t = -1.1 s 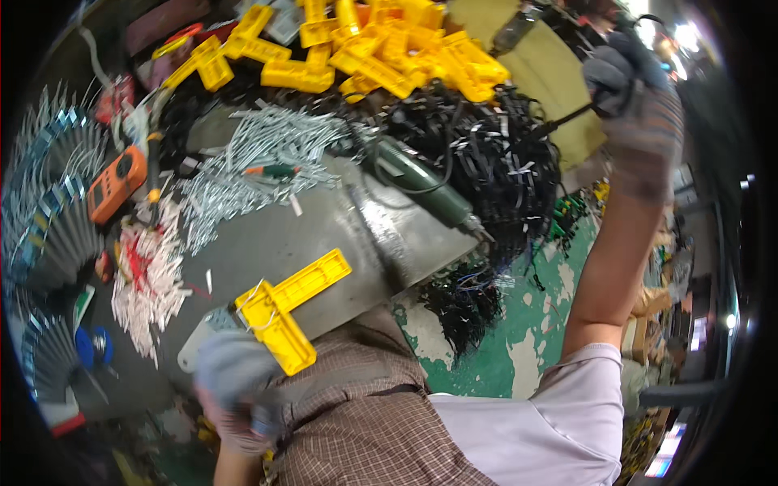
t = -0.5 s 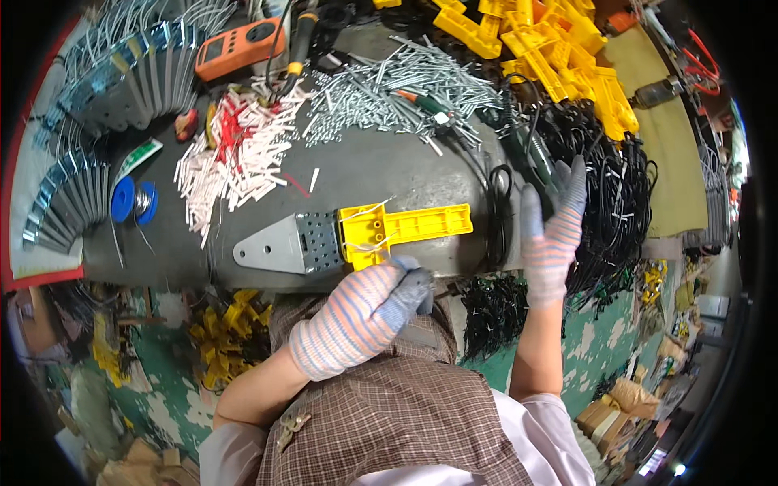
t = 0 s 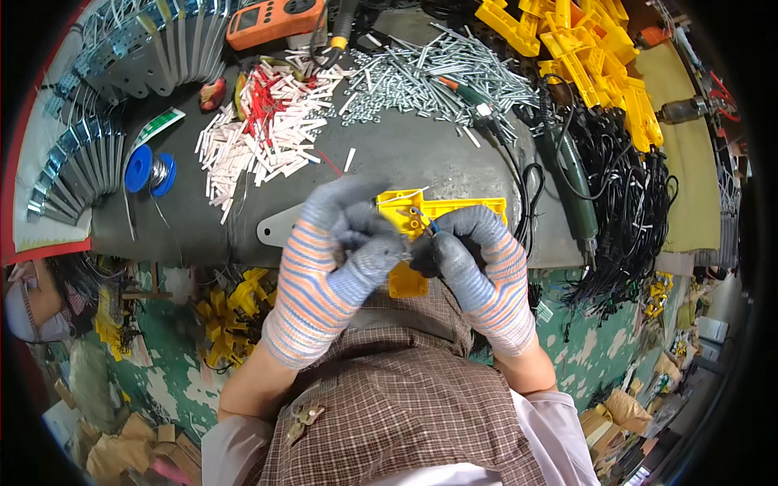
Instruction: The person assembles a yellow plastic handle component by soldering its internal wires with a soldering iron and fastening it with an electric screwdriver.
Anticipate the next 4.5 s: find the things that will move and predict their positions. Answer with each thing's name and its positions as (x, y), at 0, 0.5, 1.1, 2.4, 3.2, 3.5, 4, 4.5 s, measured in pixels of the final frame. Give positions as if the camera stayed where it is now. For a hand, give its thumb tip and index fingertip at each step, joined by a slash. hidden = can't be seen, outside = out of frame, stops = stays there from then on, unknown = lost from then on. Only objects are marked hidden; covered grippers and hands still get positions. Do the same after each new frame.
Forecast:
black power cord with blue and brown leads: (528, 219) (517, 204) (532, 208) (527, 210) stops
left hand: (396, 239)/(390, 217) (387, 255)/(392, 245) (343, 160)/(334, 152) (414, 272)/(416, 263) (303, 125)/(302, 120) (367, 203)/(352, 192) (387, 240)/(364, 226) (383, 241)/(361, 227)
right hand: (438, 247)/(433, 236) (434, 260)/(439, 252) (454, 228)/(454, 229) (437, 239)/(431, 224) (447, 232)/(446, 220) (443, 240)/(449, 225) (435, 248)/(445, 229) (433, 255)/(437, 240)

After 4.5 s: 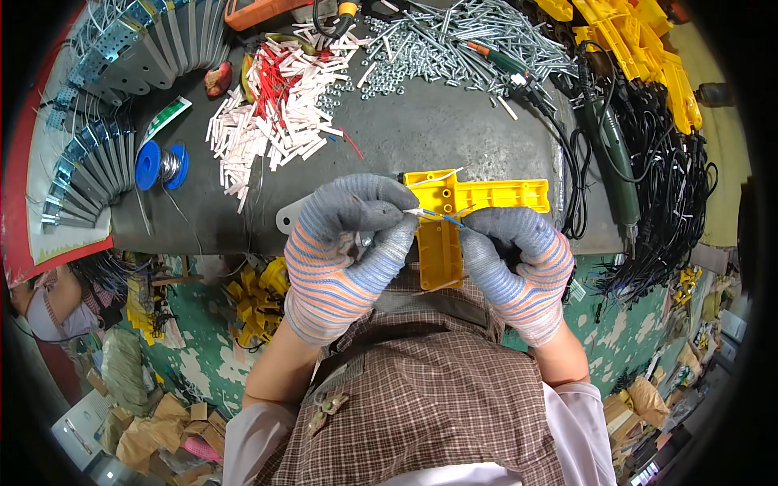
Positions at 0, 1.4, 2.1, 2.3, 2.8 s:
yellow plastic handle with grey metal plate: (425, 197) (444, 198) (411, 209) stops
black power cord with blue and brown leads: (574, 200) (582, 214) (550, 196) (557, 187) (562, 181)
small white insulating sleeve: (412, 213) (458, 218) hidden hidden hidden
left hand: (411, 229)/(385, 216) (422, 195)/(427, 180) (345, 250)/(345, 219) (188, 239)/(191, 207) (265, 119)/(262, 104)
right hand: (467, 243)/(472, 227) (450, 244)/(452, 211) (441, 288)/(441, 278) (458, 282)/(451, 276) (483, 245)/(480, 236)

